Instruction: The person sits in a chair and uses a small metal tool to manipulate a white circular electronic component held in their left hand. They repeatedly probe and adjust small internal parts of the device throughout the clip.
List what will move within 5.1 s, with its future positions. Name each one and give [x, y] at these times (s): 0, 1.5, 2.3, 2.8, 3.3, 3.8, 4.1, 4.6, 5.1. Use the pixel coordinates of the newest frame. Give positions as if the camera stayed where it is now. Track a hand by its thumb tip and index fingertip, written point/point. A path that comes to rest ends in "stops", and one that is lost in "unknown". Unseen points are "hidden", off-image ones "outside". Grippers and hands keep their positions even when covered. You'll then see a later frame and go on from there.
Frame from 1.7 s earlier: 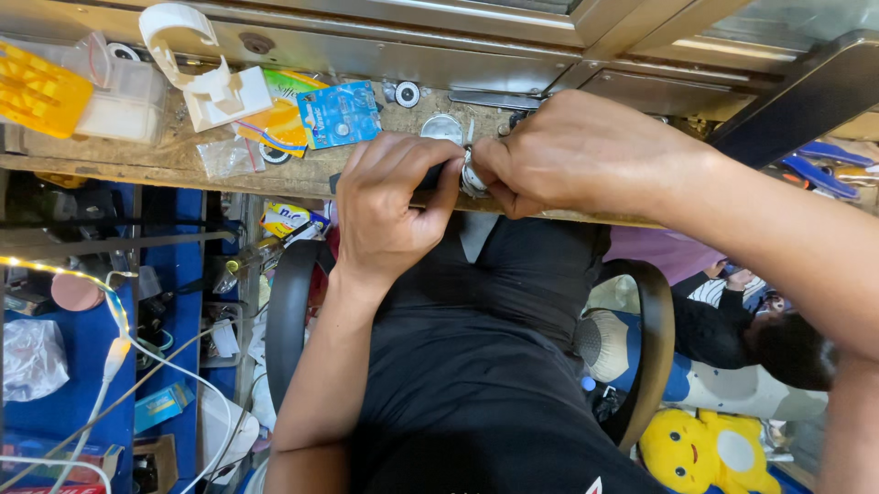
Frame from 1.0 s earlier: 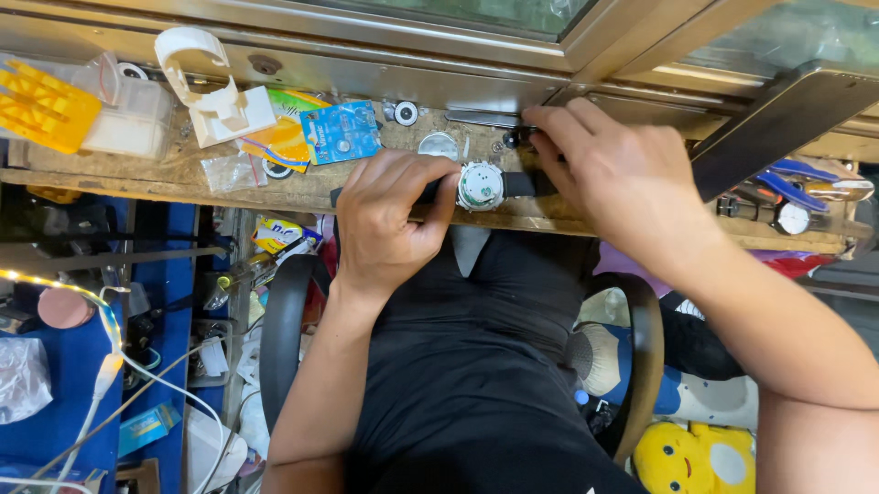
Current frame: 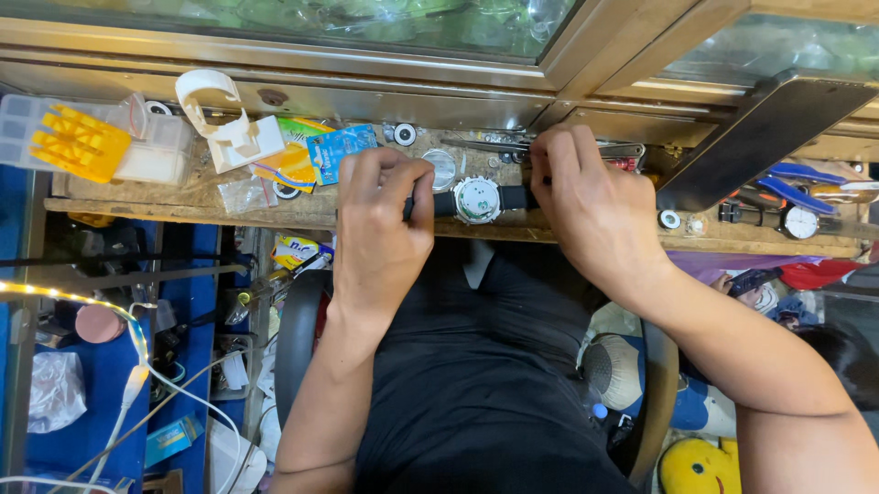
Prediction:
metal tweezers: [490, 144] [575, 208] [555, 195] [546, 183] [539, 174] [545, 175] [549, 173] [544, 181] [544, 185]
left hand: [424, 178]/[430, 171] [466, 209]/[479, 190] stops
right hand: [550, 150]/[551, 151] [527, 210]/[521, 200] [516, 206]/[506, 197] [514, 206]/[501, 196] [511, 207]/[499, 193] [514, 207]/[501, 190] [515, 206]/[503, 187] [507, 207]/[497, 192] [508, 209]/[501, 194]

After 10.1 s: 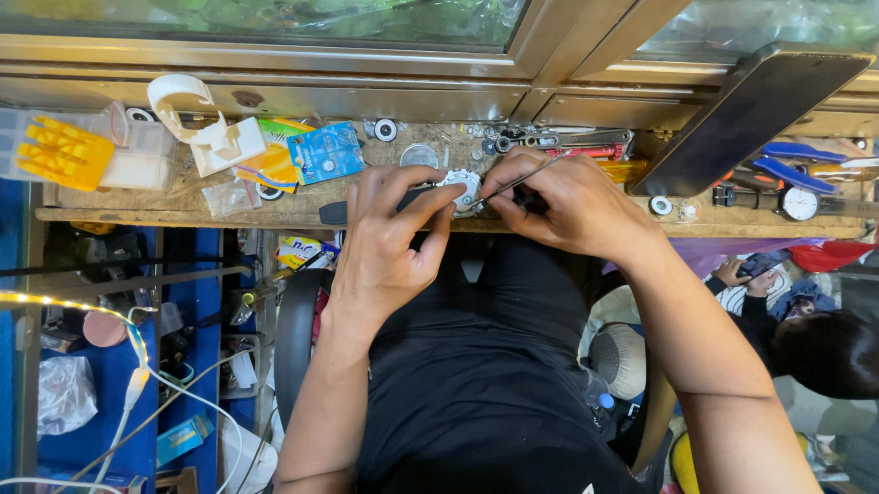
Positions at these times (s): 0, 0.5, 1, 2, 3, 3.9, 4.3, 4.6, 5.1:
metal tweezers: [521, 178] [527, 187] [526, 199] [533, 210] [550, 174] [537, 172] [538, 163] stops
left hand: [449, 203]/[462, 191] [449, 204]/[462, 191] [450, 203]/[460, 189] [459, 201]/[463, 184] [455, 204]/[460, 191] [456, 201]/[451, 175] stops
right hand: [488, 204]/[476, 189] [489, 205]/[479, 194] [493, 206]/[484, 199] [491, 207]/[486, 202] [503, 178]/[496, 163] [491, 178]/[485, 166] stops

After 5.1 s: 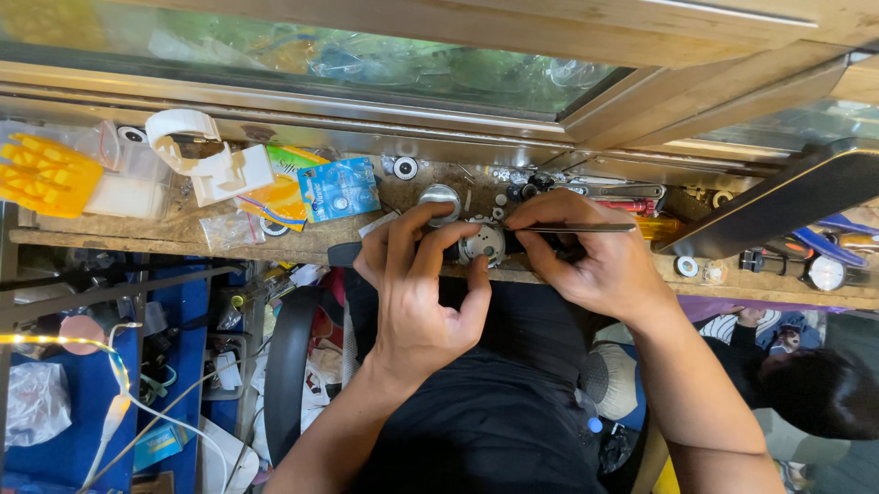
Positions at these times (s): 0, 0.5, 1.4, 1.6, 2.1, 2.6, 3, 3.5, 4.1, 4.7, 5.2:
open wristwatch with black strap: [483, 243] [483, 243] [482, 242] [483, 241] [482, 241] [481, 246] [473, 251] [482, 248] [481, 247] [466, 250] [480, 246]
metal tweezers: [569, 228] [574, 232] [545, 184] [519, 193] [489, 194] stops
left hand: [481, 258]/[478, 229] [481, 259]/[477, 237] [489, 274]/[483, 251] [487, 272]/[478, 245] [487, 270]/[477, 242] [487, 282]/[472, 245] [483, 291]/[467, 252] [486, 283]/[469, 247] stops
right hand: [518, 229]/[509, 221] [518, 235]/[512, 226] [558, 219]/[548, 199] [552, 224]/[540, 188] [556, 229]/[527, 190] [469, 209]/[464, 195] [446, 224]/[437, 210] [457, 205]/[450, 197] [451, 208]/[453, 200] [424, 222]/[427, 217] [498, 222]/[499, 212]

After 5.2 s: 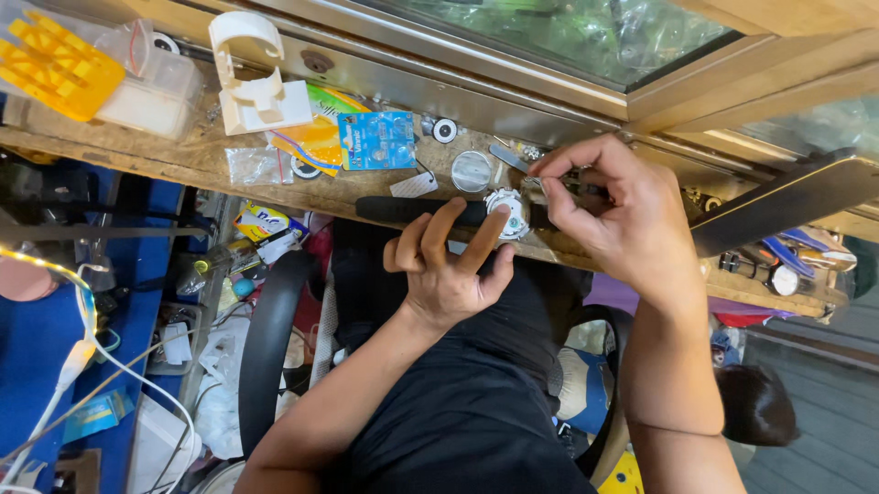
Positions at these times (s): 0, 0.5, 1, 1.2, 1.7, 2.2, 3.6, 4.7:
open wristwatch with black strap: [507, 214] [532, 211] [539, 211] [545, 212] [465, 193] stops
metal tweezers: [511, 159] [511, 159] [511, 159] [511, 159] [511, 159] [511, 159] [539, 172] [646, 190]
tiny metal watch part: [536, 180] [536, 199] [535, 204] [540, 193] [561, 181] [565, 201] hidden hidden
left hand: [509, 243]/[504, 212] [508, 239]/[507, 209] [515, 239]/[509, 212] [516, 230]/[515, 211] [521, 212]/[512, 220] [567, 209]/[568, 211] [516, 205]/[521, 207] [518, 211]/[522, 209]
right hand: [544, 184]/[548, 173] [545, 204]/[550, 196] [546, 205]/[548, 167] [550, 193]/[557, 165] [568, 187]/[571, 182] [564, 217]/[573, 204] [583, 206]/[585, 191] [610, 202]/[617, 192]

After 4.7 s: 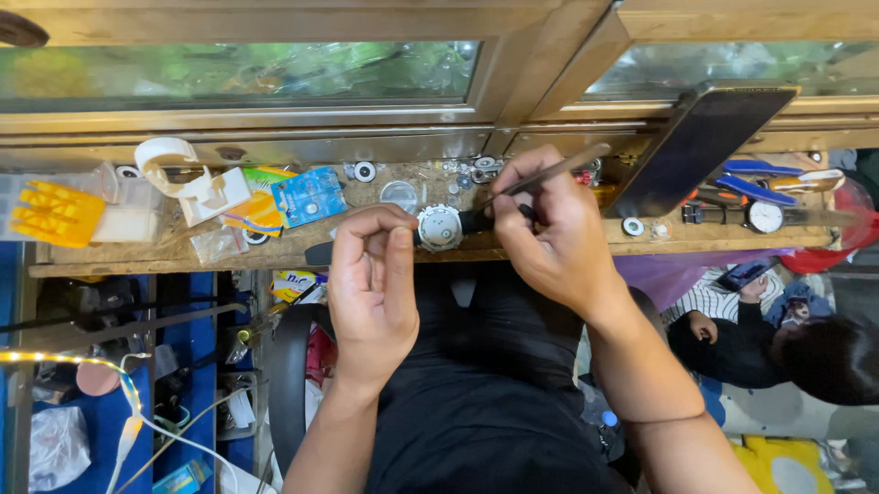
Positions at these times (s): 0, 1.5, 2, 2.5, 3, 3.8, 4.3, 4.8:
metal tweezers: [544, 176] [525, 235] [529, 240] [529, 239] [529, 234] [532, 229] [529, 231] [524, 224]
left hand: [398, 231]/[403, 228] [427, 224]/[435, 221] [428, 224]/[436, 221] [430, 223]/[433, 217] [427, 215]/[426, 211] [430, 204]/[432, 206] [413, 208]/[416, 198] [437, 230]/[441, 211]
right hand: [503, 198]/[504, 187] [489, 229]/[489, 216] [485, 230]/[490, 217] [489, 232]/[490, 220] [487, 229]/[488, 219] [488, 219]/[490, 212] [475, 217]/[482, 214] [473, 212]/[473, 211]

